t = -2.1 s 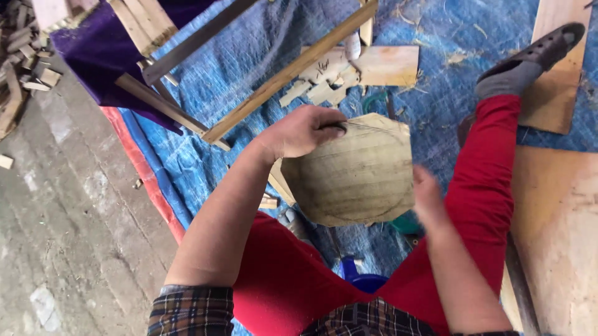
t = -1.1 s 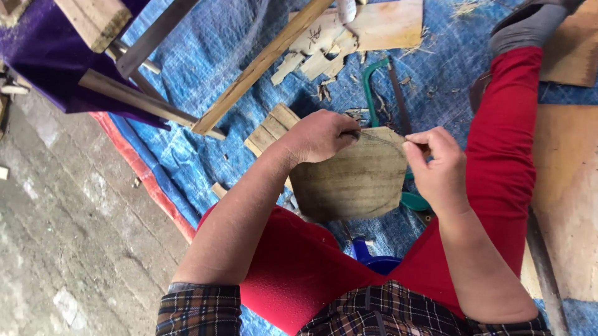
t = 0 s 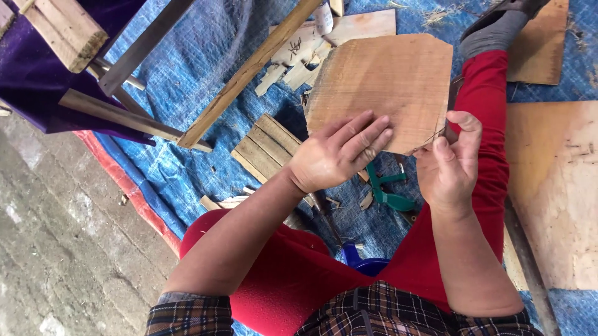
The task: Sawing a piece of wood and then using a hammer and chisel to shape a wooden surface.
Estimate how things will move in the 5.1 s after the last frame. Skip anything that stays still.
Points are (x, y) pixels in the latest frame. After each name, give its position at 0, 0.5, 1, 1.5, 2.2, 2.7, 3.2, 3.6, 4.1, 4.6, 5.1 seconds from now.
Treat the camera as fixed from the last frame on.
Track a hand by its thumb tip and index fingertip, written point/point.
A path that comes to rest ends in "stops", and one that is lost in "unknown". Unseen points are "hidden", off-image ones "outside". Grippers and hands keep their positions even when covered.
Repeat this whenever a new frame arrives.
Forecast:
wooden board with cut corners: (381, 93) (364, 106) (247, 184) (297, 203) (283, 205) (334, 221) (358, 186) stops
wooden-handled chisel: (321, 209) (321, 209) hidden hidden hidden hidden hidden (320, 204) (415, 156) (408, 160) (403, 160)
green hacksaw: (381, 173) (381, 173) (381, 173) (381, 173) (364, 142) (408, 118) stops
left hand: (372, 144)/(393, 127) (377, 151)/(395, 133) (332, 107)/(323, 71) (304, 160)/(279, 119) (295, 176)/(288, 138) (300, 182)/(293, 140) (300, 178)/(296, 139) (293, 169)/(293, 132) (339, 171)/(342, 141) (363, 155)/(358, 138) (355, 151)/(353, 139)
right hand: (441, 141)/(452, 118) (433, 139)/(450, 114) (403, 169)/(390, 147) (368, 181)/(358, 180) (365, 174)/(380, 154) (367, 168)/(373, 162) (327, 168)/(342, 166) (319, 208)/(323, 200) (423, 161)/(428, 150) (417, 173)/(414, 154) (412, 175)/(409, 155)

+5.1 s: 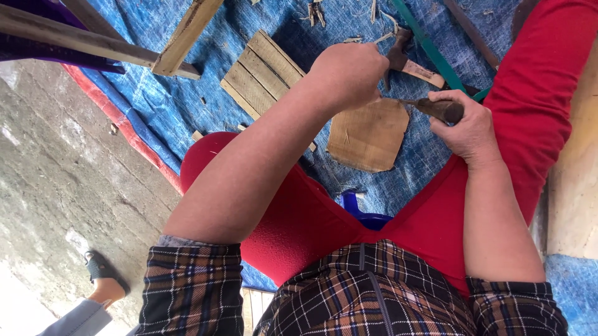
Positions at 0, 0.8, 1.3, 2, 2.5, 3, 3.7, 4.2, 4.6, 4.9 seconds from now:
wooden-handled chisel: (428, 106) (406, 99) (375, 95) (358, 94) (352, 85) (366, 87) (367, 89) (376, 91) stops
claw hammer: (435, 80) (435, 80) (435, 80) (409, 69) (424, 61) (423, 172) (446, 184) (445, 179) stops
left hand: (369, 91)/(368, 76) (400, 116)/(398, 62) (394, 99)/(387, 85) (378, 97)/(369, 86) (370, 85)/(363, 78) (386, 88)/(376, 78) (384, 93)/(373, 80) (391, 94)/(384, 82) stops
right hand: (433, 123)/(434, 98) (396, 115)/(401, 90) (394, 122)/(407, 104) (417, 85)/(414, 61) (417, 68)/(419, 59) (420, 147)/(414, 149) (437, 151)/(436, 151) (435, 146)/(434, 141) (432, 148)/(431, 141) (432, 148)/(435, 136)

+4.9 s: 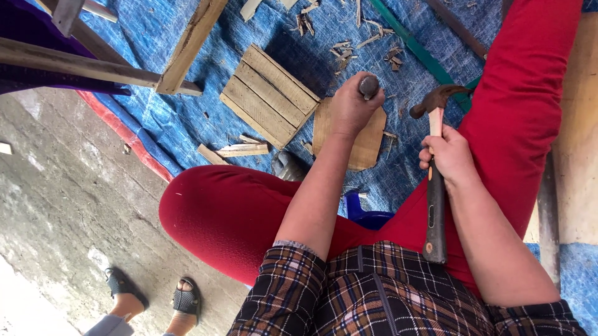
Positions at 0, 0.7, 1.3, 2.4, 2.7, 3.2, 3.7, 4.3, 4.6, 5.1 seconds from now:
wooden-handled chisel: (369, 90) (369, 89) (375, 87) (372, 95) (349, 87) (342, 94) (346, 89) (355, 87) (356, 87) (365, 88)
claw hammer: (436, 166) (434, 168) (437, 158) (416, 169) (448, 165) (460, 167) (457, 168) (456, 167) (456, 167) (439, 167)
left hand: (383, 93)/(374, 81) (382, 92)/(374, 84) (386, 94)/(379, 86) (384, 92)/(374, 96) (365, 91)/(356, 78) (346, 93)/(341, 86) (358, 93)/(352, 81) (367, 96)/(363, 81) (367, 95)/(363, 79) (377, 98)/(372, 88)
right hand: (429, 140)/(431, 129) (427, 142)/(431, 129) (432, 130)/(439, 95) (396, 142)/(397, 109) (442, 141)/(444, 99) (460, 128)/(459, 106) (454, 128)/(453, 104) (451, 130)/(451, 106) (450, 131)/(449, 107) (431, 139)/(434, 99)

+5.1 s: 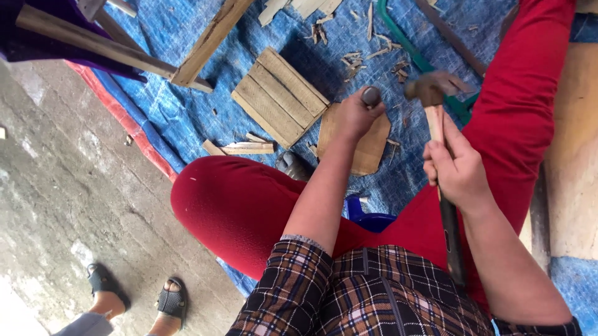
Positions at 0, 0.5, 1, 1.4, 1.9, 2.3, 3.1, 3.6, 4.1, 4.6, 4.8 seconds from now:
wooden-handled chisel: (371, 98) (375, 100) (374, 99) (351, 100) (349, 103) (352, 101) (357, 101) (360, 100) (361, 100) (366, 100) (371, 103)
claw hammer: (443, 170) (424, 171) (418, 173) (454, 178) (457, 173) (455, 174) (453, 173) (452, 174) (452, 174) (443, 173) (425, 173)
left hand: (382, 108)/(378, 98) (387, 105)/(380, 99) (383, 108)/(382, 97) (364, 107)/(357, 92) (352, 105)/(349, 93) (362, 108)/(358, 94) (367, 110)/(365, 93) (370, 111)/(369, 93) (372, 111)/(371, 93) (376, 112)/(373, 101) (385, 111)/(377, 107)
right hand: (434, 147)/(438, 110) (404, 156)/(405, 124) (401, 152)/(404, 123) (448, 150)/(446, 124) (456, 139)/(453, 119) (453, 138)/(450, 120) (450, 140)/(447, 123) (448, 140)/(447, 119) (448, 141)/(447, 119) (435, 146)/(434, 115) (407, 166)/(401, 162)

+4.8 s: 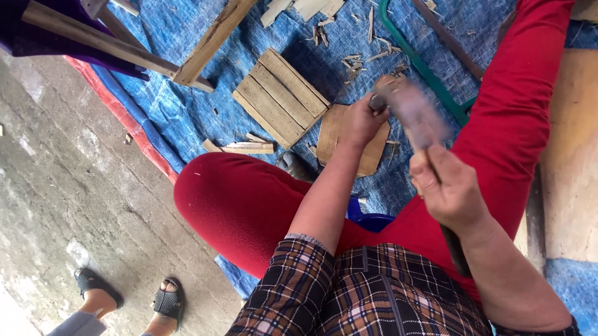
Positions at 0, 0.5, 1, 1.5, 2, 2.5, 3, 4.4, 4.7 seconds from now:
wooden-handled chisel: (377, 103) (379, 104) (379, 95) (379, 98) (377, 98) (380, 99) (389, 103) (363, 97) (373, 100)
claw hammer: (432, 173) (420, 170) (459, 174) (463, 178) (459, 179) (444, 171) (427, 174) (450, 182) (444, 171)
left hand: (390, 111)/(382, 107) (389, 110)/(381, 110) (390, 104)/(384, 96) (389, 108)/(383, 97) (387, 108)/(382, 97) (390, 109)/(386, 99) (398, 111)/(389, 99) (378, 104)/(368, 101) (385, 108)/(378, 102)
right hand: (414, 165)/(407, 161) (406, 153)/(413, 126) (456, 151)/(457, 122) (457, 147)/(455, 125) (454, 147)/(453, 125) (436, 160)/(443, 119) (418, 161)/(424, 131) (441, 160)/(445, 128) (434, 155)/(437, 117)

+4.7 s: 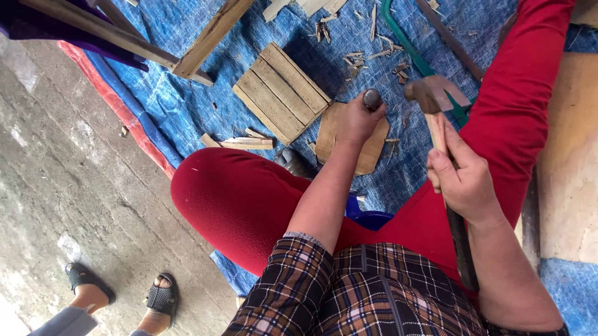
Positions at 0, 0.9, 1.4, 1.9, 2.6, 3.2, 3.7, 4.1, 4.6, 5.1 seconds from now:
wooden board with cut corners: (357, 142) (357, 142) (344, 152) (373, 107) (435, 32) (413, 52) (419, 54) (409, 53) (410, 44) (433, 45)
wooden-handled chisel: (372, 100) (310, 28) (254, 99) (197, 84) hidden hidden hidden hidden hidden hidden
claw hammer: (447, 173) (407, 135) (406, 164) stops
left hand: (384, 108)/(377, 102) (299, 38)/(302, 35) (244, 119)/(250, 98) (215, 113)/(210, 79) (259, 125)/(246, 110) (332, 48)/(336, 16) (345, 44)/(345, 24) (342, 39)/(343, 22) (332, 24)/(334, 11) (333, 9)/(312, 20)
right hand: (434, 156)/(437, 119) (408, 116)/(418, 84) (355, 157)/(368, 116) (419, 104)/(421, 97) (465, 75)/(471, 68) (499, 69)/(556, 25) outside/(510, 7) (425, 60)/(467, 8) (501, 24)/(530, 8) (452, 88)/(471, 72)

